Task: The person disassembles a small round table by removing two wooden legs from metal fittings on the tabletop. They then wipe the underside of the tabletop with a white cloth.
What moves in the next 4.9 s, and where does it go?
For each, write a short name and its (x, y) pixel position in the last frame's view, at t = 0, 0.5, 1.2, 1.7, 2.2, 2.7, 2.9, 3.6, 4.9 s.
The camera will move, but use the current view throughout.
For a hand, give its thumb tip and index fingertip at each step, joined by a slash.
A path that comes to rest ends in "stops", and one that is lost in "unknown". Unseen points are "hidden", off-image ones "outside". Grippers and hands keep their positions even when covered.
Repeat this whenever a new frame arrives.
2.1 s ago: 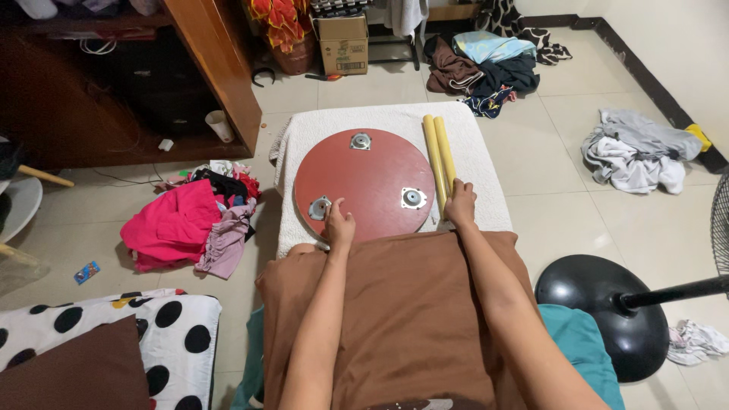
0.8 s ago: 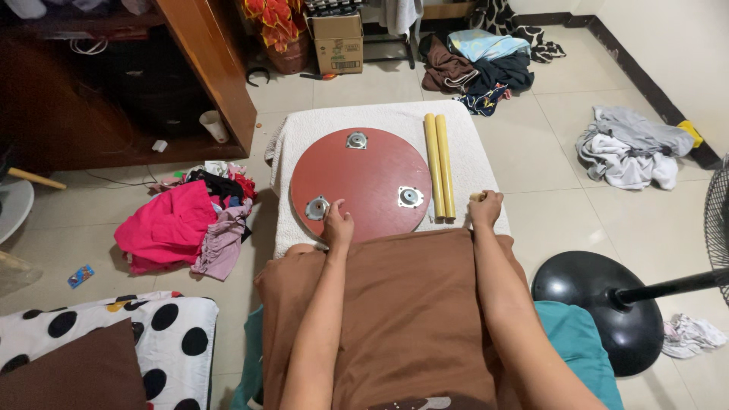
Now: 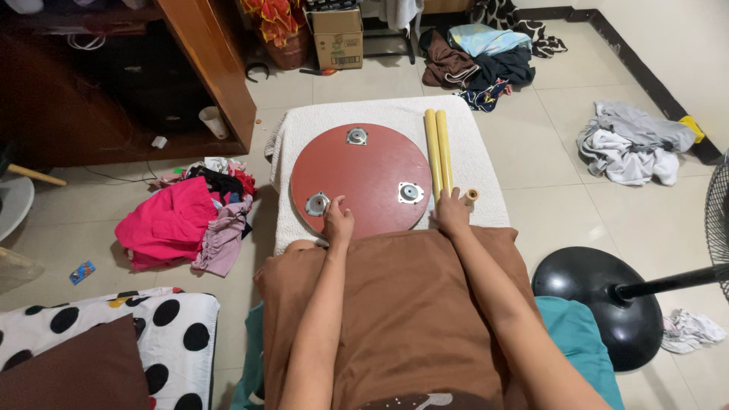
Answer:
round red tabletop with metal fittings: (361, 182) (361, 182) (361, 182) (363, 184) (363, 184) (352, 182) (347, 182) (362, 202) (367, 219)
small white cloth: hidden hidden hidden hidden hidden hidden hidden (456, 219) (352, 249)
left hand: (347, 210)/(342, 197) (346, 212)/(341, 201) (333, 216)/(319, 207) (322, 211)/(314, 214) (310, 207)/(310, 212) (300, 203)/(300, 205) (294, 205)/(291, 205) (289, 216)/(284, 206) (305, 230)/(286, 216)
right hand: (435, 210)/(443, 196) (431, 208)/(433, 206) (431, 205)/(433, 203) (437, 203)/(434, 200) (428, 191)/(429, 197) (455, 199)/(465, 200) (451, 205)/(465, 203) (459, 184)/(450, 188) (361, 250)/(349, 236)

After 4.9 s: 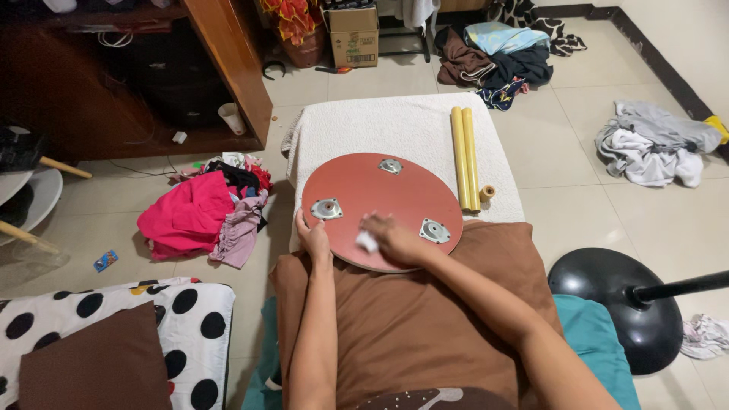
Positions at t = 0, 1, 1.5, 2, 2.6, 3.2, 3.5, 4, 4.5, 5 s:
small white cloth: (367, 240) (364, 214) (399, 196) (359, 211) (421, 185) (351, 219) (386, 188) (398, 183) (336, 182) (367, 165)
right hand: (376, 242)/(363, 228) (363, 221)/(371, 226) (398, 198)/(404, 204) (365, 219)/(361, 219) (425, 192)/(423, 194) (361, 231)/(352, 228) (391, 198)/(387, 197) (405, 195)/(399, 194) (333, 198)/(333, 197) (369, 172)/(366, 173)

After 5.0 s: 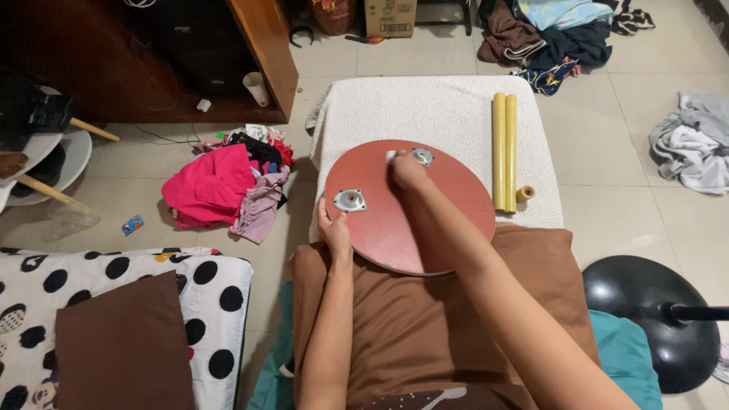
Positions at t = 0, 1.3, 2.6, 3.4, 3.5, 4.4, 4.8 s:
small white cloth: (393, 156) (382, 232) (387, 206) (465, 182) (469, 189) (469, 206) (472, 194)
right hand: (394, 164)/(390, 164) (391, 245)/(382, 242) (400, 218)/(386, 213) (475, 191)/(462, 186) (479, 199)/(465, 195) (479, 214)/(469, 212) (478, 200)/(471, 200)

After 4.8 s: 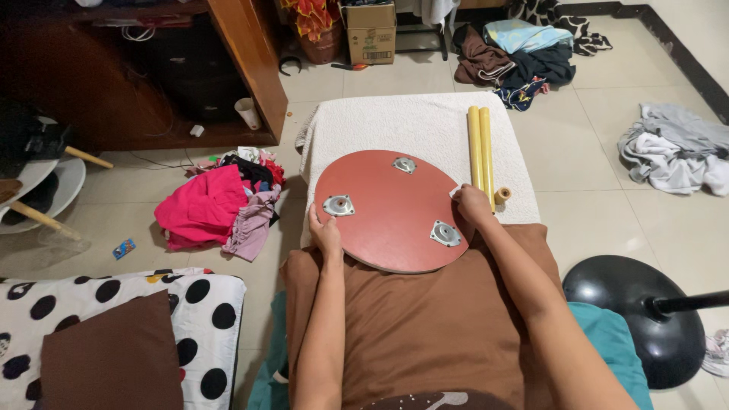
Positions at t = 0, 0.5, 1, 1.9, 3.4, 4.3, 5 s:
small white cloth: (456, 192) (456, 206) (453, 212) (434, 187) (405, 206) (409, 197) (380, 213)
right hand: (461, 198)/(455, 198) (465, 215)/(457, 214) (462, 220)/(453, 220) (443, 200)/(433, 194) (413, 217)/(402, 215) (413, 206)/(407, 204) (390, 229)/(377, 223)

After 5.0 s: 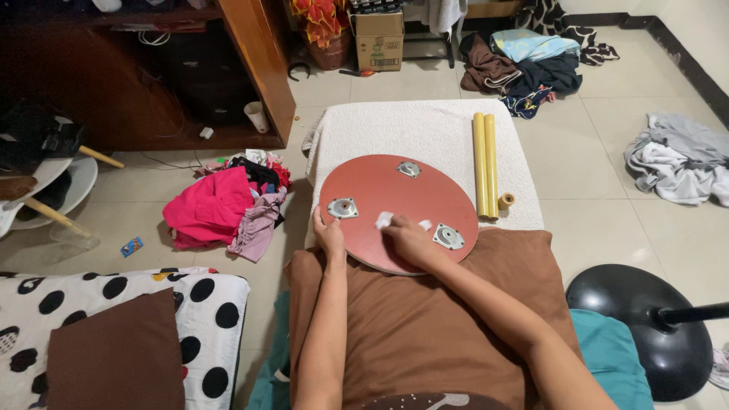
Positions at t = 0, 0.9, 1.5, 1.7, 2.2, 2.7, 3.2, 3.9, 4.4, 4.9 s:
small white cloth: (385, 220) (437, 191) (460, 208) (458, 214) (453, 204) (451, 197) (385, 227) (426, 234) (374, 237) (382, 205)
right hand: (395, 236)/(382, 230) (443, 200)/(435, 201) (466, 211)/(465, 213) (462, 217)/(464, 220) (457, 208)/(457, 212) (455, 201)/(451, 199) (392, 235)/(384, 235) (432, 236)/(430, 237) (389, 251)/(376, 248) (395, 218)/(382, 216)

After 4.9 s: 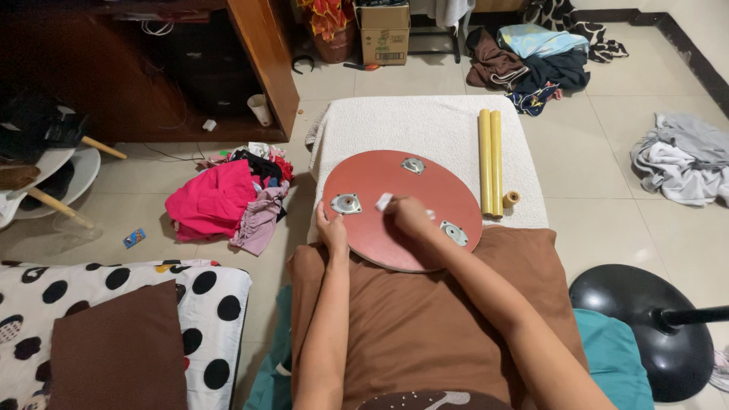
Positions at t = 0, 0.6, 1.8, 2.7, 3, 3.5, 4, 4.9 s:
small white cloth: (385, 202) (448, 191) (395, 186) (405, 200) (366, 222) (378, 192) (369, 174) (440, 179)
right hand: (398, 214)/(385, 212) (453, 203)/(447, 199) (400, 196)/(393, 192) (409, 212)/(399, 205) (378, 233)/(367, 231) (389, 202)/(377, 201) (380, 190)/(366, 182) (443, 191)/(436, 187)

